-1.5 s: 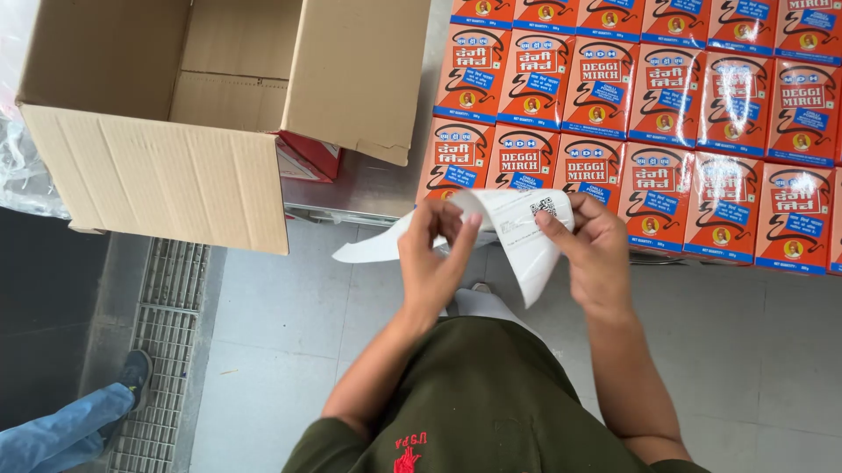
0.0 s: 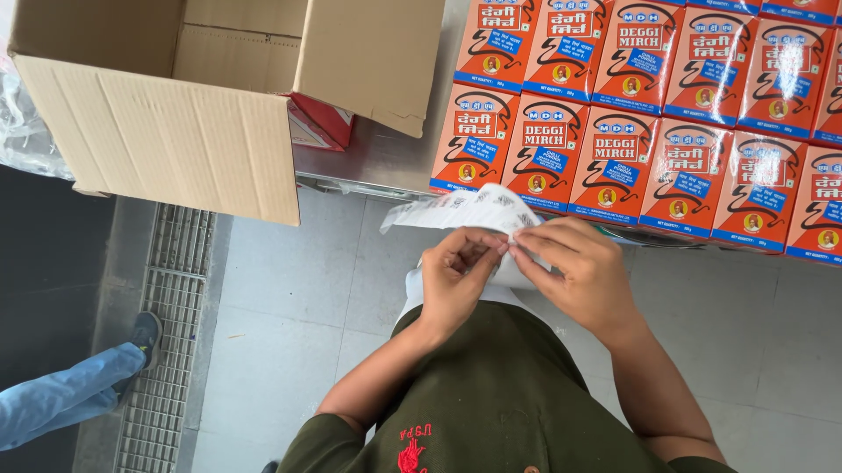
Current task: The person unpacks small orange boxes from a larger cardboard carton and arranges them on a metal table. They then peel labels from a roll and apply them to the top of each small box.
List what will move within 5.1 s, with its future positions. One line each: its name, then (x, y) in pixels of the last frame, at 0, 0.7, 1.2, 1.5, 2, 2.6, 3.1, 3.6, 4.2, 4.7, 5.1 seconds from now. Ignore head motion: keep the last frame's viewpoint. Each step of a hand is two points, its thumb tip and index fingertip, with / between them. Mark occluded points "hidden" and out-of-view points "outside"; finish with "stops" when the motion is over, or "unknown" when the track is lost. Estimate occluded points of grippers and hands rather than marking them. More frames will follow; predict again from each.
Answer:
white strip of QR labels: (476, 210) (483, 266) (498, 286) (494, 274) (458, 262) (407, 236) (429, 242) (450, 247) (410, 252) (412, 257) (399, 245)
white QR code label: hidden hidden hidden (517, 235) (544, 200) (536, 146) (517, 141) (461, 186) (453, 222) (460, 237) (539, 196)
left hand: (500, 249)/(497, 245) (491, 279)/(485, 271) (492, 261)/(487, 255) (484, 256)/(490, 248) (444, 250)/(438, 247) (394, 221)/(389, 221) (424, 214)/(438, 213) (464, 201)/(463, 208) (454, 223)/(450, 229) (456, 237)/(448, 238) (436, 228)/(451, 223)
right hand: (517, 249)/(521, 234) (499, 283)/(502, 277) (511, 253)/(511, 250) (534, 227)/(527, 228) (578, 197)/(570, 192) (563, 158)/(559, 160) (545, 161)/(545, 165) (475, 213)/(473, 207) (469, 218)/(456, 212) (478, 244)/(481, 243) (554, 206)/(547, 205)

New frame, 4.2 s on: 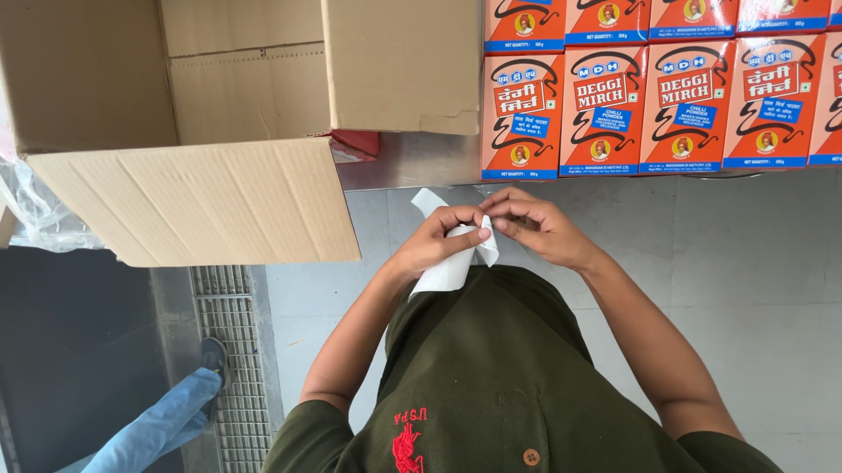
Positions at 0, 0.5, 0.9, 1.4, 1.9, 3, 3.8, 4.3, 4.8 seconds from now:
white strip of QR labels: (445, 271) (447, 273) (433, 265) (458, 219) (416, 207) (414, 195) (415, 203) (457, 213) (489, 214)
white QR code label: (487, 242) (496, 254) (579, 212) (525, 148) (506, 129) (504, 119) stops
left hand: (486, 234)/(482, 239) (489, 246)/(481, 247) (468, 242)/(482, 234) (469, 174)/(469, 166) (477, 193)/(475, 132) (474, 192)/(482, 127) (472, 196)/(476, 127) (461, 195)/(434, 149) (477, 212)/(464, 189)
right hand: (500, 224)/(485, 219) (514, 250)/(517, 248) (596, 208)/(588, 208) (521, 143)/(523, 139) (508, 129)/(505, 122) (505, 118)/(503, 111) (499, 114)/(547, 88) (552, 145)/(563, 153) (501, 207)/(496, 183)

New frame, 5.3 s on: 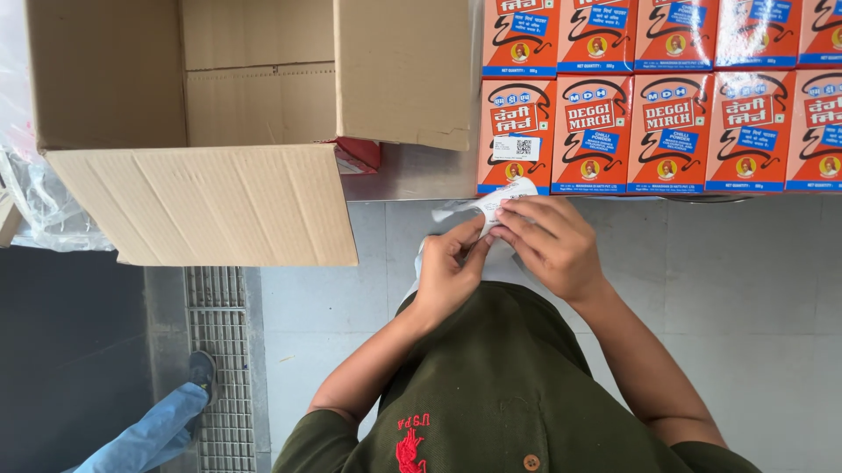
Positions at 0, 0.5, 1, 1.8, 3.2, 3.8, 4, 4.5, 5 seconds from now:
white strip of QR labels: (500, 201) (492, 206) (491, 203) (487, 205) (465, 251) (479, 261) (475, 253) (470, 208) (472, 199)
white QR code label: hidden hidden hidden hidden (559, 172) (521, 185) (523, 179) (508, 132) (521, 127)
left hand: (491, 237)/(494, 224) (487, 234)/(489, 226) (489, 235)/(490, 225) (495, 238)/(492, 221) (474, 214)/(478, 200) (506, 197)/(510, 199) (501, 192)/(501, 196) (499, 145)/(496, 148) (499, 134)/(497, 137)
right hand: (500, 230)/(502, 211) (506, 234)/(500, 218) (501, 233)/(500, 216) (502, 220)/(507, 212) (576, 159)/(580, 156) (523, 205)/(526, 199) (527, 207)/(540, 195) (556, 132)/(539, 140) (547, 137)/(539, 139)

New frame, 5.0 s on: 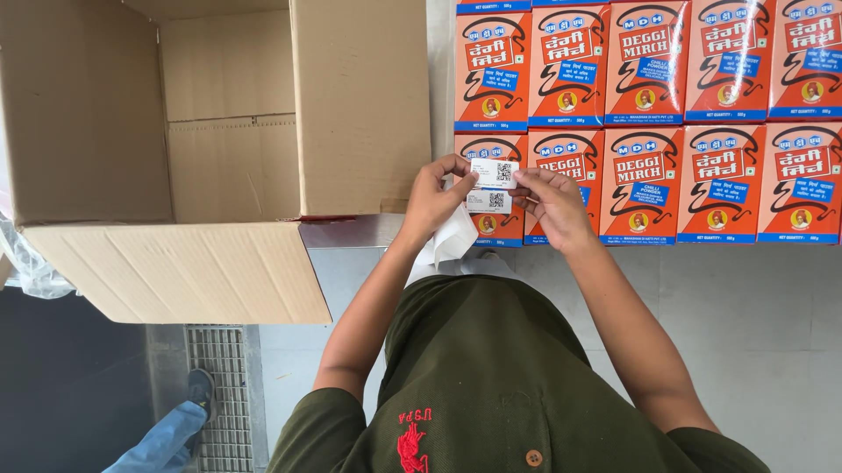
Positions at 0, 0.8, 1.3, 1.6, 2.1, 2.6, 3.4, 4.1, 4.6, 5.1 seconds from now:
white strip of QR labels: (450, 240) (446, 192) (446, 178) (447, 177) (448, 173) (444, 175) (441, 209) (474, 243) (462, 202) (458, 210)
white QR code label: (495, 173) (496, 105) (493, 82) (492, 80) (488, 77) (488, 79) (462, 85) stops
left hand: (475, 177)/(473, 178) (475, 109)/(467, 112) (474, 91)/(466, 94) (476, 89)/(466, 92) (473, 88)/(465, 89) (471, 88)/(444, 80) (476, 149)/(475, 124) (461, 251)/(466, 221) (473, 168)/(480, 142) (478, 181)/(479, 149)
right hand: (524, 175)/(517, 176) (518, 108)/(517, 108) (515, 84)/(518, 87) (515, 85)/(518, 86) (510, 82)/(514, 80) (510, 83)/(520, 83) (497, 154)/(471, 153) (501, 205)/(494, 200) (471, 165)/(474, 141) (469, 168)/(474, 153)

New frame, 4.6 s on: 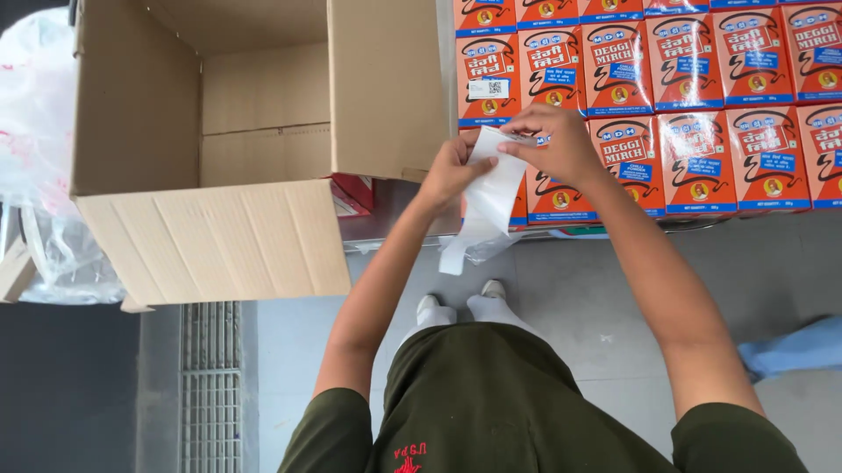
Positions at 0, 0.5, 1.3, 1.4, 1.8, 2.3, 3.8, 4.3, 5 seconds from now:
white strip of QR labels: (491, 191) (484, 203) (487, 222) (486, 224) (490, 222) (496, 218) (505, 235) (489, 240) (459, 246)
white QR code label: hidden hidden hidden hidden hidden hidden (530, 155) (525, 179) (505, 188)
left hand: (498, 161)/(503, 138) (499, 179)/(499, 151) (500, 182)/(492, 185) (500, 181)/(494, 184) (503, 188)/(493, 186) (505, 189)/(496, 189) (502, 196)/(510, 195) (497, 220)/(499, 207) (496, 179)/(501, 188)
right hand: (501, 150)/(502, 130) (497, 156)/(501, 143) (501, 175)/(503, 167) (499, 177)/(501, 166) (505, 178)/(500, 172) (506, 172)/(504, 167) (544, 158)/(549, 156) (531, 187)/(533, 182) (511, 193)/(515, 190)

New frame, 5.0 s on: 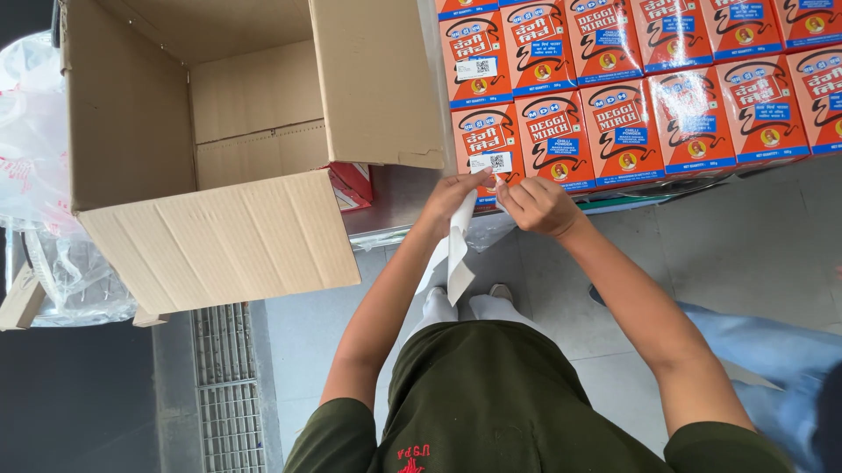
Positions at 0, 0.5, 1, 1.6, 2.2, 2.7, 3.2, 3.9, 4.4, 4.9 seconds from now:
white strip of QR labels: (457, 244) (480, 227) (468, 203) (478, 169) (470, 157) (465, 156) (468, 156) (468, 159) (469, 163) (517, 117)
white QR code label: (497, 183) (509, 155) (526, 133) (515, 65) (485, 5) outside outside outside outside outside
left hand: (488, 175)/(493, 184) (502, 158)/(505, 162) (507, 131)/(502, 134) (492, 79)/(486, 81) (464, 28)/(457, 31) (460, 23)/(454, 28) (458, 23)/(453, 29) (463, 32)/(452, 34) (482, 51)/(470, 57) (519, 21)/(517, 25)
right hand: (503, 187)/(507, 184) (553, 159)/(554, 177) (574, 128)/(562, 142) (535, 74)/(535, 67) (500, 12)/(500, 10) (494, 5)/outside (497, 2)/outside outside (504, 20)/(529, 4) (543, 96)/(534, 105)

